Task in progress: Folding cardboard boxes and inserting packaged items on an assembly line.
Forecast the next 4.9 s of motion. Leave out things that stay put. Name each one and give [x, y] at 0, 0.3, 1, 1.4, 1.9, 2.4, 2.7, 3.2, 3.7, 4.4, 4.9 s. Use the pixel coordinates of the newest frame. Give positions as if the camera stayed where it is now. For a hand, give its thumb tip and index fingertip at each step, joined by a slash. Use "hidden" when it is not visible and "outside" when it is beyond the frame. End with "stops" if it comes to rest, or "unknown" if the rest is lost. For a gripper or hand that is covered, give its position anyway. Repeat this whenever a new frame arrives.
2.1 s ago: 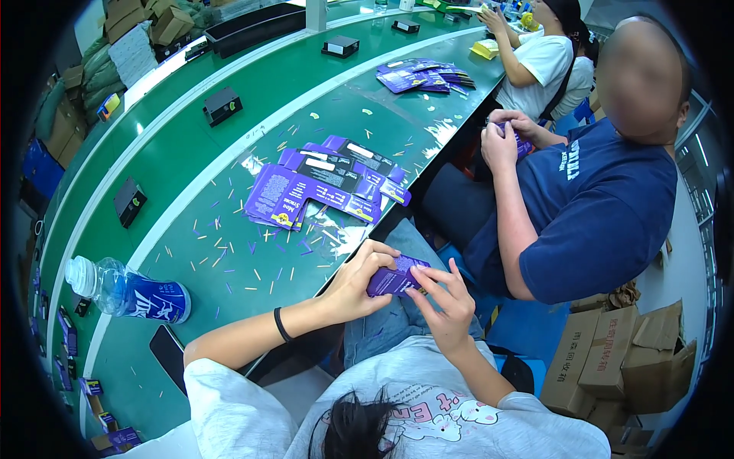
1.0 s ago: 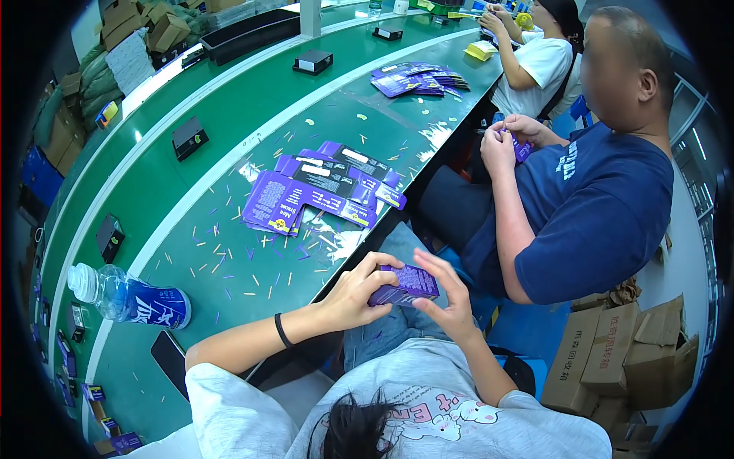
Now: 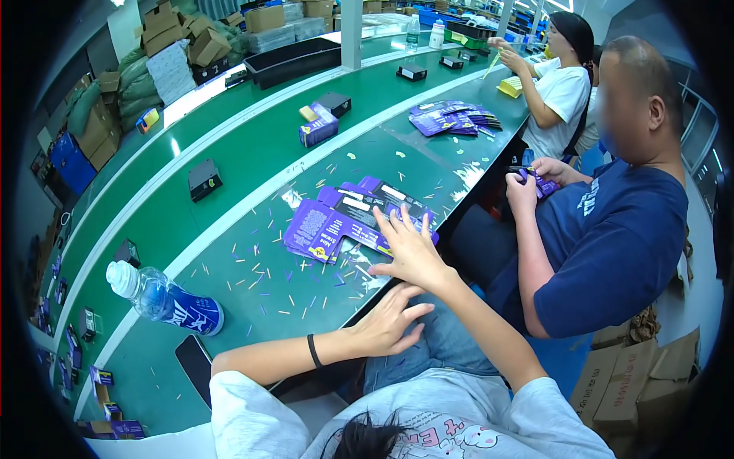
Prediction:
purple cardboard box: [338, 227] [339, 219] [423, 269] [421, 281] [427, 288] [437, 306] [432, 319] [432, 317] [425, 321] [425, 315] [424, 305]
left hand: [419, 324]/[431, 305] [418, 330]/[434, 315] [414, 285]/[426, 275] [418, 303]/[422, 285] [420, 307]/[409, 259] [421, 315]/[422, 293] [427, 321]/[427, 298] [424, 322]/[427, 290] [417, 301]/[431, 282] [409, 286]/[419, 288] [416, 298]/[420, 292]
right hand: [372, 266]/[380, 206] [389, 245]/[387, 222] [437, 305]/[450, 280] [428, 301]/[449, 266] [439, 313]/[464, 276] [464, 308]/[460, 287] [458, 318]/[446, 292] [455, 313]/[446, 291] [443, 321]/[437, 296] [447, 327]/[446, 315] [432, 317]/[437, 302]

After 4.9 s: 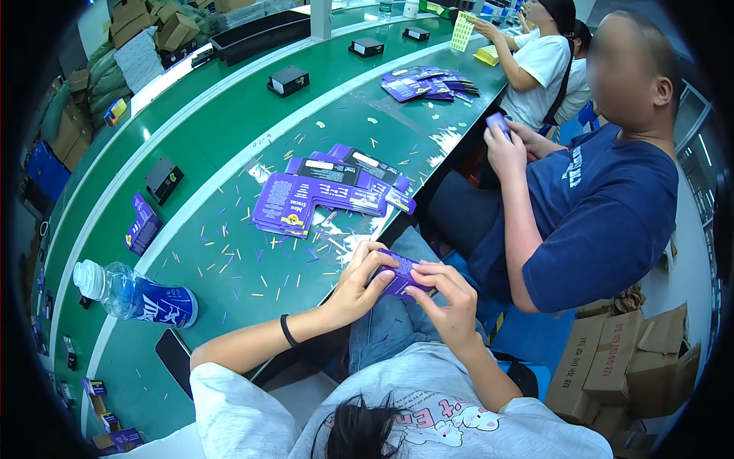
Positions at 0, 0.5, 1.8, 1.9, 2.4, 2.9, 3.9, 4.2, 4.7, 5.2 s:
purple cardboard box: [401, 278] [409, 273] [416, 271] [409, 249] [248, 60] [183, 149] stops
purple cardboard box: [313, 196] [313, 196] [313, 196] [313, 196] [313, 196] [296, 198] [384, 256] [391, 260] [404, 260] [419, 275]
left hand: [392, 271]/[397, 264] [395, 272]/[399, 261] [385, 252]/[401, 255] [378, 245]/[397, 248] [352, 234]/[379, 233] [372, 252]/[385, 244] [386, 292]/[397, 256] [388, 284]/[380, 239] [397, 288]/[372, 223] [402, 274]/[406, 266]
right hand: [412, 290]/[415, 274] [416, 291]/[419, 283] [451, 267]/[456, 245] [460, 232]/[466, 217] [311, 79]/[341, 78] [327, 202]/[315, 170] [392, 276]/[403, 247] [400, 294]/[422, 256] [418, 282]/[446, 238] [449, 266]/[446, 237]

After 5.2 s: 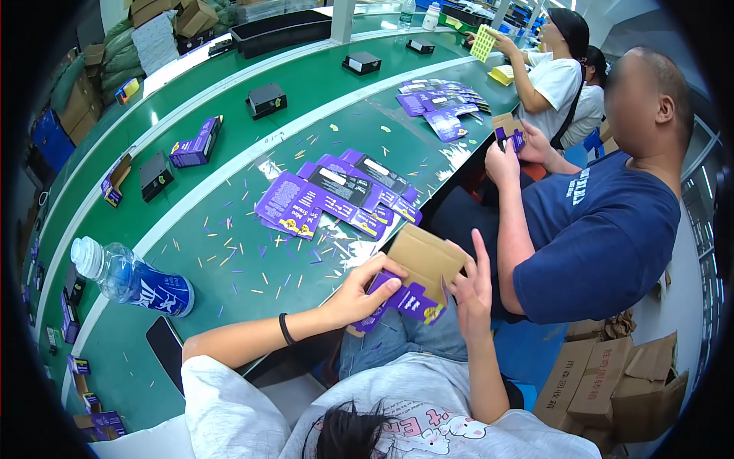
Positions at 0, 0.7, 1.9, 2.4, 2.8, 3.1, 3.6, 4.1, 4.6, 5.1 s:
purple cardboard box: [413, 287] [420, 289] [421, 277] [422, 272] [416, 269] [410, 262] [414, 259] [416, 263] [413, 262] [415, 268]
left hand: [396, 285]/[401, 276] [414, 296]/[410, 249] [409, 253]/[412, 253] [423, 281]/[416, 257] [416, 281]/[407, 258] [415, 274]/[404, 255] [408, 282]/[406, 253] [405, 286]/[412, 260] [403, 283]/[411, 258] [404, 291]/[415, 268]
right hand: [443, 281]/[443, 253] [439, 292]/[429, 279] [439, 291]/[441, 270] [446, 281]/[442, 273] [431, 287]/[435, 266] [423, 279]/[426, 255] [421, 272]/[426, 246] [423, 277]/[424, 269] [420, 278]/[422, 270] [422, 281]/[426, 276]

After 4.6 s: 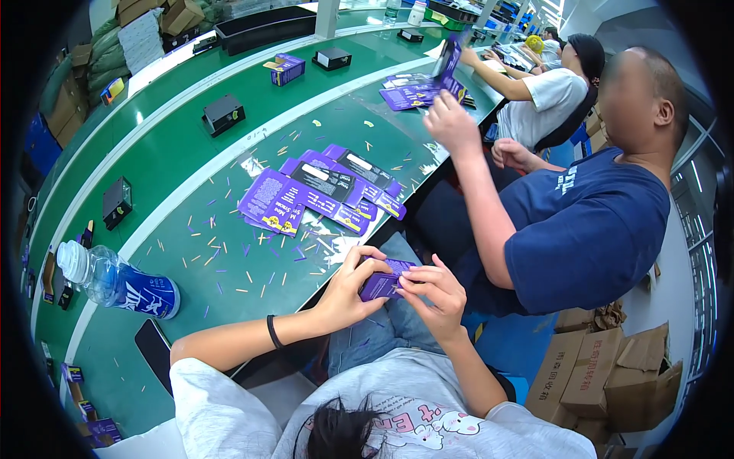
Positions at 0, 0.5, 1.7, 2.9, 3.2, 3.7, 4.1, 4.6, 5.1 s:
purple cardboard box: [388, 281] [387, 289] [390, 298] [245, 82] stops
purple cardboard box: [299, 199] [299, 199] [299, 199] [299, 199] [293, 195] [335, 88] [319, 57] [372, 239] [379, 258]
left hand: [382, 296]/[390, 271] [383, 304]/[393, 283] [382, 314]/[397, 287] [369, 270]/[377, 250] [373, 276]/[381, 254] [374, 273]/[383, 255] [373, 270]/[381, 249] [371, 268]/[386, 257] [368, 303]/[379, 266]
right hand: [400, 291]/[401, 285] [402, 295]/[405, 290] [396, 301]/[395, 283] [333, 210]/[343, 166] [328, 218]/[328, 186] [367, 106]/[366, 93] [346, 88]/[348, 80] [389, 291]/[395, 273] [382, 284]/[399, 255]

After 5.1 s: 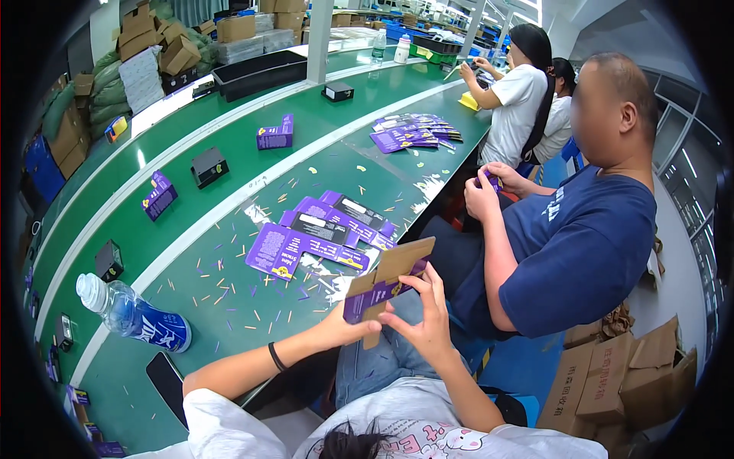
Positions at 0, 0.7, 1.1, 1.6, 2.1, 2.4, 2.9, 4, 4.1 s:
purple cardboard box: [384, 289] [391, 296] [400, 314] [411, 314] [411, 301] [414, 295] [412, 294] [406, 268] [409, 268]
left hand: [380, 326]/[386, 294] [381, 318]/[376, 280] [390, 309]/[391, 293] [402, 316]/[405, 285] [397, 286]/[405, 263] [402, 289]/[411, 264] [397, 293]/[406, 280] [394, 284]/[395, 275] [396, 285]/[396, 275]
right hand: [390, 310]/[403, 281] [407, 327]/[412, 288] [426, 312]/[416, 292] [436, 308]/[422, 298] [438, 300]/[424, 285] [437, 298]/[419, 284] [428, 304]/[412, 281] [411, 299]/[413, 281] [413, 299]/[414, 284]

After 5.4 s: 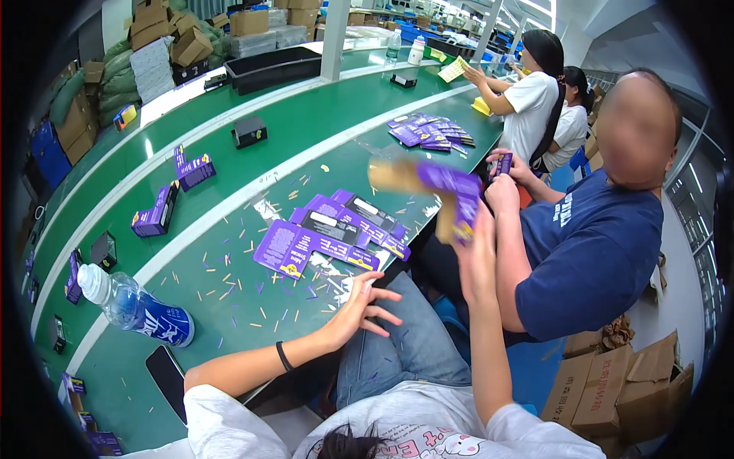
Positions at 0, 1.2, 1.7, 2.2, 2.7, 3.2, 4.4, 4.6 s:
purple cardboard box: [445, 192] [254, 123] stops
purple cardboard box: [310, 247] [215, 364] [222, 373] [411, 266] [409, 271] [413, 274] [432, 302] [434, 303]
left hand: [374, 283]/[383, 273] [392, 331]/[397, 332] [395, 319]/[405, 322] [400, 288]/[410, 277] [409, 288]/[412, 275] [406, 288]/[404, 275] [433, 306]/[421, 292] [436, 308]/[426, 291]
right hand: [467, 220]/[465, 199] [305, 317]/[284, 306] [285, 335]/[267, 321] [413, 305]/[412, 295] [425, 290]/[439, 262] [411, 294]/[431, 261] [450, 299]/[441, 271] [456, 296]/[442, 275]

